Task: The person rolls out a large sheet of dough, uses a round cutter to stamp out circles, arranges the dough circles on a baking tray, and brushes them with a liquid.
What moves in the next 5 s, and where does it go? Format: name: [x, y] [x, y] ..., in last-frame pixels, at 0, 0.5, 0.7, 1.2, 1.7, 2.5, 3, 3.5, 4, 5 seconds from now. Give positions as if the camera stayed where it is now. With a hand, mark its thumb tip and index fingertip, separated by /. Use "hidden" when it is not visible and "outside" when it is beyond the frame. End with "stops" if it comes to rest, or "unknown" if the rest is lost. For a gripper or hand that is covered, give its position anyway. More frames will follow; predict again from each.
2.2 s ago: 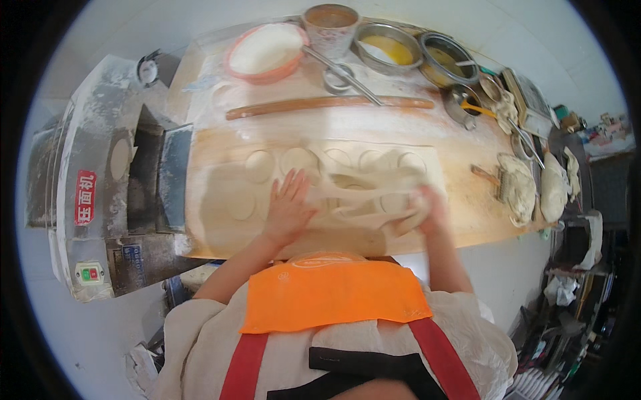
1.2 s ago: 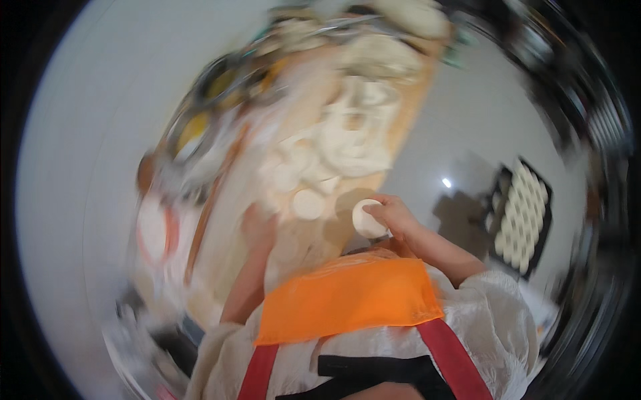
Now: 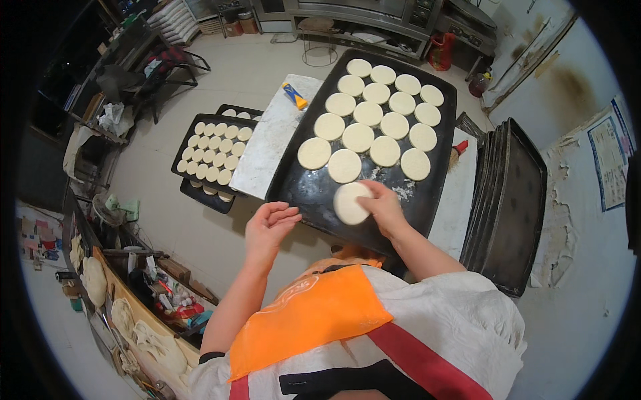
round dough disc: [353, 203] [381, 170] hidden hidden hidden [371, 179] stops
round dough disc: [210, 383] [210, 383] [210, 383] [210, 383] [243, 321] [401, 187] [399, 192] stops
round dough disc: [203, 390] [203, 390] [203, 390] [203, 390] [209, 361] [243, 253] [303, 197] hidden hidden [296, 188]
round dough disc: hidden hidden hidden hidden hidden hidden hidden hidden [240, 340] [327, 196]
round dough disc: outside outside outside outside hidden hidden hidden hidden hidden [323, 229]
left hand: [290, 222]/[285, 206] [241, 318]/[236, 312] [227, 363]/[223, 366] [216, 378]/[214, 381] [215, 382]/[208, 381] [234, 251]/[235, 240] [216, 290]/[210, 287] [252, 395]/outside [243, 393]/[237, 398] [297, 232]/[297, 219]
right hand: [358, 200]/[358, 183] [381, 166]/[383, 160] [326, 162]/[323, 151] [226, 347]/[219, 345] [235, 320]/[238, 314] [379, 197]/[387, 173] [317, 203]/[315, 187] [227, 231]/[224, 220] [232, 343]/[233, 338] [344, 224]/[341, 204]

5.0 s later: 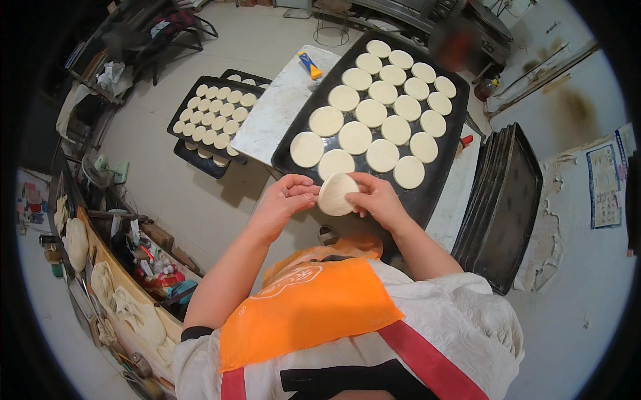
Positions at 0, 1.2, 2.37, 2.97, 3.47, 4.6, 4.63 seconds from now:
steel cup with handle: [136, 361] [136, 361] [136, 361] [141, 365] [104, 294] [247, 143] [248, 139]
yellow-handled pastry brush: [131, 361] [131, 361] [131, 361] [131, 361] [101, 295] [364, 166] [377, 172]
round dough disc: [338, 194] [367, 186] stops
left hand: [304, 196]/[305, 184] [260, 379]/[259, 379] [166, 305]/[162, 303] [139, 353]/[144, 347] [120, 306]/[131, 311] [211, 164]/[219, 172] [211, 161]/[219, 170]
right hand: [352, 195]/[350, 176] [238, 339]/[225, 333] [387, 142]/[388, 140] [175, 156]/[176, 154] [133, 269]/[118, 261] [390, 166]/[388, 170] [402, 173]/[399, 179]

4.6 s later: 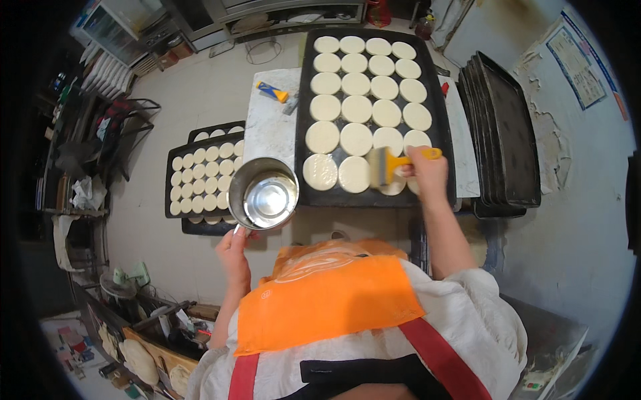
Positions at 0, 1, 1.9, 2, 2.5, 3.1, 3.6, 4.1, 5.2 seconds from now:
steel cup with handle: [263, 193] [238, 144] [235, 162] [233, 160] [239, 155] [250, 162] [271, 163] [235, 266] hidden
yellow-handled pastry brush: [398, 163] [319, 97] [422, 74] [415, 57] [401, 50] [377, 32] [366, 72] [238, 296] hidden
left hand: [238, 230]/[249, 234] [211, 172]/[222, 181] [211, 186]/[224, 192] [209, 186]/[222, 192] [215, 177]/[229, 182] [230, 185]/[239, 203] [255, 193]/[264, 203] [245, 288]/[254, 292] [201, 302]/[192, 298]
right hand: [412, 150]/[411, 156] [328, 97]/[332, 101] [418, 69]/[420, 72] [407, 66]/[408, 67] [404, 45]/[408, 48] [377, 29]/[379, 33] [372, 101]/[372, 96] [282, 240]/[262, 240] [327, 217]/[317, 212]

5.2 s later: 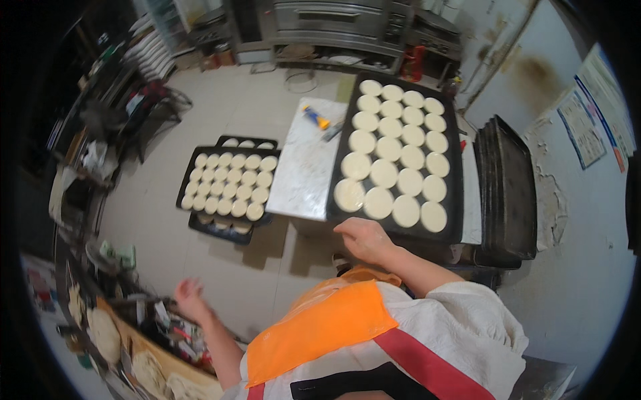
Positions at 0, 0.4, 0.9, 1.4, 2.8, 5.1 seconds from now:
black baking tray: [398, 158] [391, 152] [384, 154] [286, 177] [243, 180] hidden
round dough disc: [384, 173] [382, 176] [373, 176] [266, 207] [228, 198] hidden
round dough disc: [410, 181] [409, 184] [400, 188] [298, 214] [245, 203] hidden
round dough disc: [434, 188] [433, 191] [422, 198] [331, 219] [262, 205] hidden
round dough disc: [350, 195] [346, 200] [334, 197] [229, 238] [208, 213] hidden
round dough disc: [378, 202] [375, 208] [365, 209] [257, 245] [223, 216] hidden
round dough disc: [406, 211] [403, 214] [393, 221] [289, 252] [242, 222] hidden
round dough disc: [433, 216] [432, 220] [421, 229] [327, 259] [259, 225] hidden
left hand: [195, 293]/[187, 287] [329, 218]/[315, 221] [312, 209]/[303, 215] [207, 251]/[206, 255] [197, 234]/[197, 235] [140, 126]/[140, 127]
right hand: [347, 235]/[340, 229] [445, 191]/[446, 185] [445, 171]/[450, 170] [375, 168]/[381, 164] [273, 218]/[276, 219] [129, 46]/[131, 43]

